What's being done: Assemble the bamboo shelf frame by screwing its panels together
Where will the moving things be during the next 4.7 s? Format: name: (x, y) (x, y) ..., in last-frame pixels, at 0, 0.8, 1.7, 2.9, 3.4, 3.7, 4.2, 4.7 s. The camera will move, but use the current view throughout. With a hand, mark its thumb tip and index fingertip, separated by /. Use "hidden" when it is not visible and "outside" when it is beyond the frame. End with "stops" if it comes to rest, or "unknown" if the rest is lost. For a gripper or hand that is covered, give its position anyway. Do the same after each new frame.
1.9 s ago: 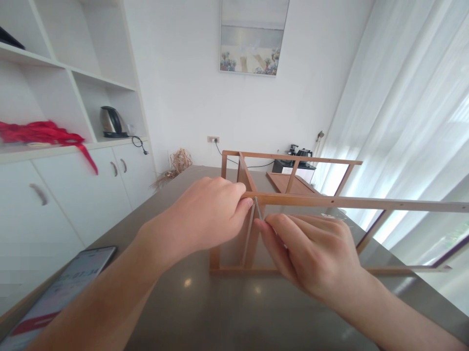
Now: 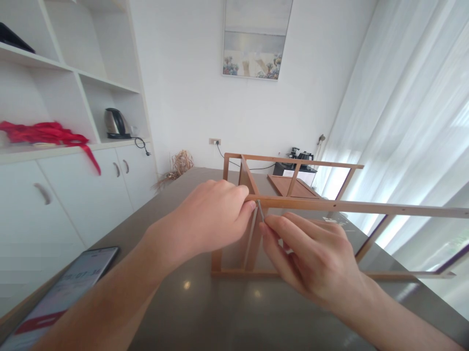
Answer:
bamboo shelf frame: (300, 204) (291, 205) (324, 210) (308, 209) (306, 209) (302, 209) stops
small metal hex key: (262, 214) (266, 209) (351, 291) (289, 234) (277, 223) (269, 211) stops
left hand: (251, 200)/(234, 217) (250, 200)/(236, 216) (251, 205)/(233, 213) (225, 222)/(241, 249) (228, 224)/(241, 254) stops
right hand: (269, 230)/(273, 239) (282, 228)/(274, 224) (368, 317)/(338, 284) (293, 242)/(280, 236) (279, 232)/(274, 239) (271, 220)/(267, 225) (273, 221)/(267, 222) (278, 217)/(277, 230)

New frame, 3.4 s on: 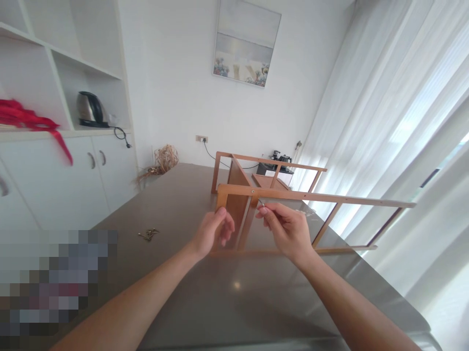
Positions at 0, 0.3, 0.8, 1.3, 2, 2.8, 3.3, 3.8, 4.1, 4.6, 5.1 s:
small metal hex key: (262, 205) (256, 196) stops
right hand: (263, 210)/(259, 216) (258, 202)/(255, 207) (259, 202)/(255, 205) (263, 199)/(261, 209) (266, 202)/(259, 208) (258, 204)/(256, 215) (258, 205)/(254, 213) (257, 205)/(253, 215) (257, 205)/(253, 215) (254, 203)/(252, 211) (256, 203)/(258, 216)

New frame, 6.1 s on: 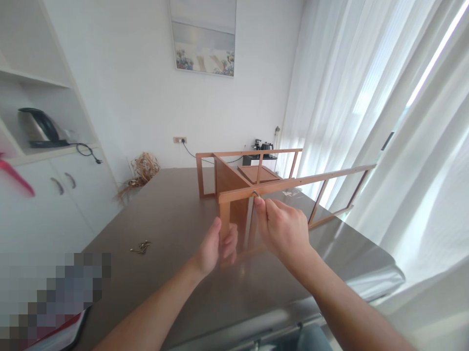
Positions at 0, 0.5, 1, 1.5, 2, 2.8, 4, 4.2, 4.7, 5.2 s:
bamboo shelf frame: (273, 189) (273, 189) (273, 189) (271, 191) (274, 189) (276, 198) (276, 195) stops
small metal hex key: (256, 195) (256, 196) (257, 196) (255, 196) (260, 215) (245, 251) (241, 251) stops
left hand: (218, 217)/(226, 244) (219, 217)/(226, 243) (219, 218)/(225, 244) (219, 218)/(225, 245) (227, 228)/(223, 253) (210, 209)/(213, 237) (211, 210)/(211, 236) (210, 210)/(210, 236) (207, 208)/(212, 235) (208, 208)/(215, 237)
right hand: (259, 201)/(268, 220) (258, 200)/(265, 222) (258, 200)/(263, 218) (258, 202)/(261, 214) (262, 222)/(265, 237) (249, 260)/(249, 268) (245, 258)/(246, 265) (242, 257)/(246, 266) (242, 254)/(247, 269) (243, 254)/(250, 274)

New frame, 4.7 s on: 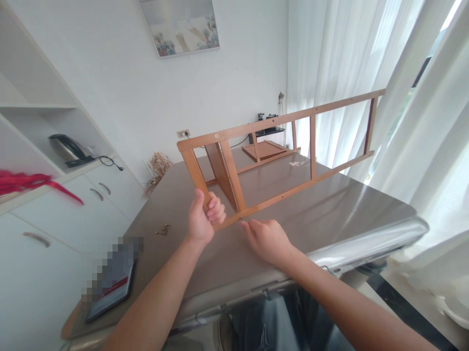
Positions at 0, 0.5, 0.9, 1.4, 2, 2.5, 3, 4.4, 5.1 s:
small metal hex key: (243, 220) (244, 220) (244, 220) (247, 231) (245, 237) (250, 222) (259, 221) (243, 222) (243, 222)
right hand: (245, 224)/(253, 236) (246, 224)/(256, 240) (246, 223)/(254, 238) (246, 230)/(256, 231) (256, 236)/(258, 239) (258, 225)/(255, 226) (256, 230)/(258, 228) (247, 226)/(247, 234) (244, 226)/(245, 236)

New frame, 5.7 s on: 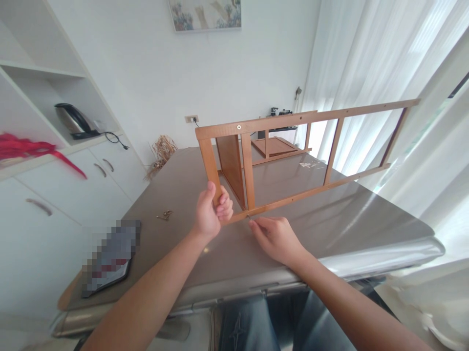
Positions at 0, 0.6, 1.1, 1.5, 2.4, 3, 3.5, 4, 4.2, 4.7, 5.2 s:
small metal hex key: (251, 220) (250, 220) (250, 219) (251, 218) (249, 220) (250, 221) (250, 221) (251, 217) stops
left hand: (212, 179)/(221, 204) (212, 180)/(220, 205) (212, 182)/(222, 205) (214, 182)/(222, 205) (214, 183)/(221, 207) (213, 183)/(222, 207) (214, 182)/(221, 206) (219, 181)/(231, 198) (214, 178)/(232, 192) (244, 205)/(242, 215) (245, 208)/(235, 226)
right hand: (253, 223)/(263, 239) (250, 223)/(261, 241) (251, 222)/(258, 237) (250, 223)/(257, 236) (251, 223)/(255, 238) (250, 221)/(257, 240) (250, 222)/(258, 241) (251, 220)/(257, 236) (251, 220)/(257, 235) (251, 216)/(253, 228) (252, 216)/(261, 233)

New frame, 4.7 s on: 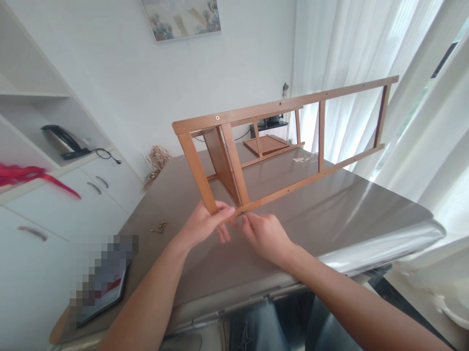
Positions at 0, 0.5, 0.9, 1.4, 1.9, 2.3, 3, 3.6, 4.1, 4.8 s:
bamboo shelf frame: (267, 151) (267, 152) (268, 151) (269, 154) (274, 154) (279, 153) (275, 155) (274, 152) (269, 154) (259, 157)
small metal hex key: (244, 214) (246, 217) (245, 216) (246, 215) (250, 215) (251, 217) (260, 178) (245, 166) stops
left hand: (236, 209)/(236, 220) (237, 212)/(229, 232) (237, 212)/(228, 232) (237, 210)/(229, 231) (239, 212)/(232, 232) (243, 215)/(238, 233) (244, 230)/(235, 240) (218, 162)/(221, 184) (208, 181)/(226, 190) (209, 180)/(226, 193)
right hand: (245, 220)/(250, 232) (246, 219)/(257, 236) (245, 220)/(255, 237) (246, 220)/(255, 238) (249, 220)/(251, 234) (250, 224)/(247, 237) (263, 181)/(266, 198) (252, 171)/(255, 186) (247, 172)/(257, 187) (245, 171)/(260, 192)

